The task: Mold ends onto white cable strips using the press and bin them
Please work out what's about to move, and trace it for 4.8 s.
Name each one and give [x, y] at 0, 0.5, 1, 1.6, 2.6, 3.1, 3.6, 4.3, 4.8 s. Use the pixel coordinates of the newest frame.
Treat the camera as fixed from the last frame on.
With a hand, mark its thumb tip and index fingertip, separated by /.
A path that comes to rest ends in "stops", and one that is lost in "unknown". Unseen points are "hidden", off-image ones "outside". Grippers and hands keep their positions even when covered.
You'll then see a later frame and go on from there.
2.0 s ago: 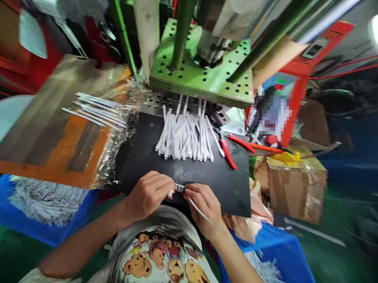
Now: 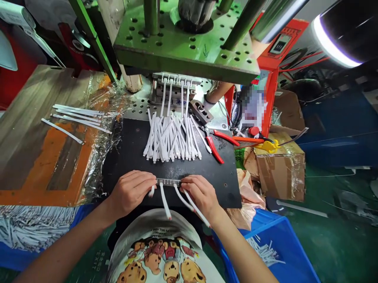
metal jig bar: [169, 182] [166, 184] [166, 184] [147, 177] hidden hidden hidden hidden hidden
metal jig bar: [176, 79] [181, 87] [185, 93] [201, 191] [158, 186] stops
white cable strip: [165, 201] [165, 201] [165, 201] [131, 219] [171, 102] [172, 99] [169, 102] stops
white cable strip: [182, 200] [182, 200] [182, 200] [153, 221] [181, 102] stops
white cable strip: [152, 191] [145, 205] [145, 205] [118, 216] [162, 101] stops
white cable strip: [197, 210] [191, 209] [191, 209] [163, 221] [188, 103] [189, 109] [189, 105] stops
set of four molded white cables: [175, 96] [175, 96] [185, 115] [218, 228] [164, 205] stops
right hand: [186, 190]/[180, 193] [196, 86]/[192, 82] [214, 113]/[203, 107] [232, 204]/[219, 190] unknown

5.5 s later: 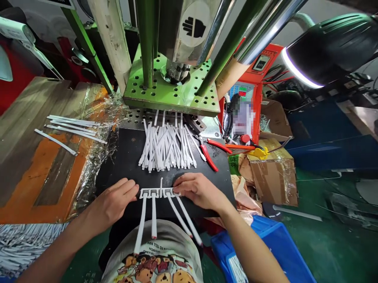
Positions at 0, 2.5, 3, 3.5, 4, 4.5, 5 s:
metal jig bar: [158, 193] [165, 195] stops
white cable strip: hidden hidden hidden hidden [99, 251] [155, 216] [161, 212]
white cable strip: hidden hidden hidden hidden [206, 213] [193, 214] [179, 212]

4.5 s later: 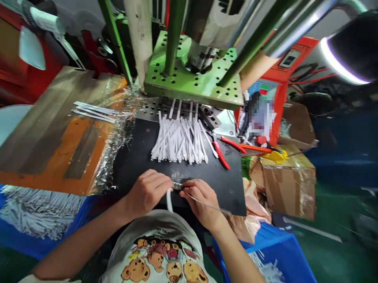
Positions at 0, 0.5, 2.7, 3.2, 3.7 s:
metal jig bar: hidden [172, 87] hidden hidden [189, 96]
white cable strip: [180, 109] [180, 109] [180, 109] [180, 109] [170, 105]
white cable strip: [172, 108] [172, 108] [172, 108] [172, 108] [162, 103]
white cable strip: [206, 204] [192, 200] stops
left hand: [172, 188]/[174, 189] [109, 127]/[114, 129] unknown
right hand: [183, 192]/[184, 196] [172, 157]/[165, 160] [196, 177]/[186, 182] unknown

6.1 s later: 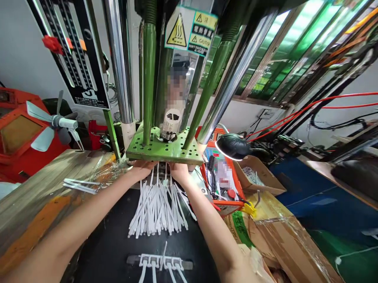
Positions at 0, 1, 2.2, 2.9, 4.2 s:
left hand: [154, 164]/[156, 160] outside/[108, 265] [130, 256]/[135, 263] [149, 220]/[160, 214] outside/[106, 271]
right hand: [169, 158]/[164, 151] outside/[200, 258] [171, 219]/[164, 227] [180, 204]/[174, 202] [219, 264]/[213, 249]

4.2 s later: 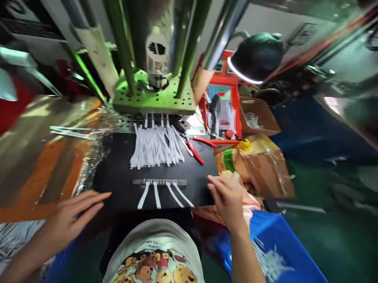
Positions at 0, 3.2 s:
left hand: [104, 205]/[110, 194] [55, 240]/[53, 240]
right hand: [209, 185]/[205, 176] [142, 231]/[139, 218]

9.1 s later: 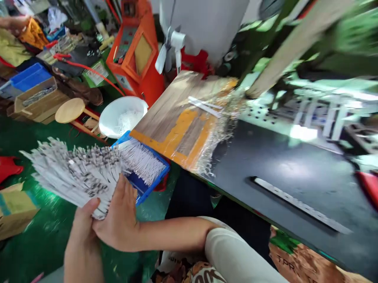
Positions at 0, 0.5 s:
bundle of unmolded white cable strips: [80, 175] [235, 127]
right hand: [96, 211]/[122, 174] [203, 114]/[212, 120]

